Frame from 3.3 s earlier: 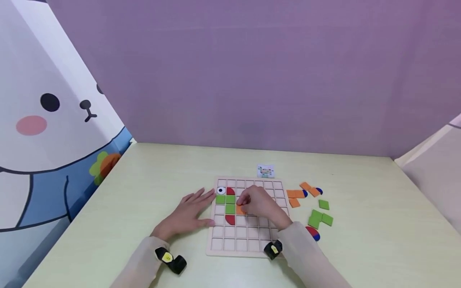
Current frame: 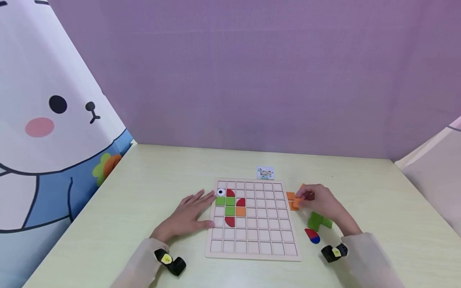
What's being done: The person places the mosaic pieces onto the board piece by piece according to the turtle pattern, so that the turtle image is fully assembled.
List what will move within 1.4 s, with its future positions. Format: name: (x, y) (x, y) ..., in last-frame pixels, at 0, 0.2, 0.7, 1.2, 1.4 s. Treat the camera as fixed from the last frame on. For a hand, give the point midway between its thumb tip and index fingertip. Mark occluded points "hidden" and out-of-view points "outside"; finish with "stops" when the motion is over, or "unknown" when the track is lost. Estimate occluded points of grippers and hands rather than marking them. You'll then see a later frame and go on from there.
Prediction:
orange square tile: (297, 202) (292, 205) (276, 211) (260, 211) (256, 209)
right hand: (296, 202) (292, 204) (276, 209) (260, 209) (255, 209)

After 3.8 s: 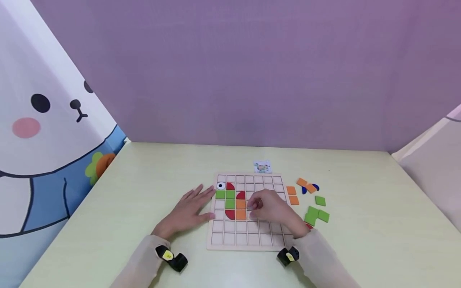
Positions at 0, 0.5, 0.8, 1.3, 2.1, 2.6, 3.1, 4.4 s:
blue semicircle tile: (316, 187) (316, 187) (316, 187) (316, 187) (317, 188) (317, 193) (318, 198) (296, 199)
right hand: (247, 213) (274, 214) (292, 219) (311, 217) (315, 191) (315, 196) (316, 200) (296, 200)

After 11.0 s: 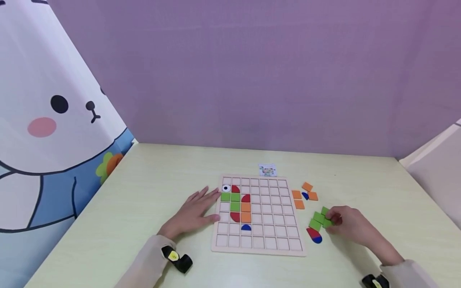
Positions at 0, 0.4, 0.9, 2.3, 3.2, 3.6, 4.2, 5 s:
green square tile: (327, 223) (326, 222) (320, 220) (270, 202) (256, 197) stops
right hand: (326, 226) (324, 226) (318, 221) (268, 199) (253, 194) (252, 196) (265, 195) (298, 198)

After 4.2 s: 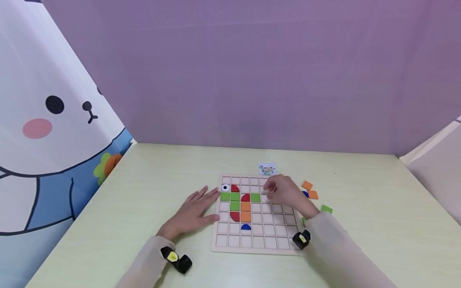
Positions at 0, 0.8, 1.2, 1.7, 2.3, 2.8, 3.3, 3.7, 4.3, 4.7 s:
orange square tile: (313, 194) (313, 195) (313, 195) (311, 195) (311, 199) (301, 197) (289, 196) (277, 199) (264, 203) (258, 205)
right hand: (265, 194) (299, 197) (312, 197) (311, 199) (311, 201) (302, 197) (288, 196) (277, 198) (264, 202) (257, 204)

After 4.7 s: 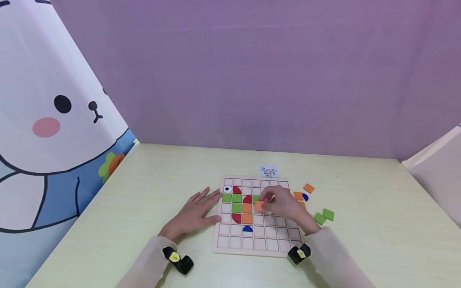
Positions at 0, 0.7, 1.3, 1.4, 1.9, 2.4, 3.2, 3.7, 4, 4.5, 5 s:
right hand: (259, 205) (257, 207) (256, 208) (255, 208) (254, 209) (261, 210) (294, 213) (314, 219) (319, 220) (319, 219) (318, 215)

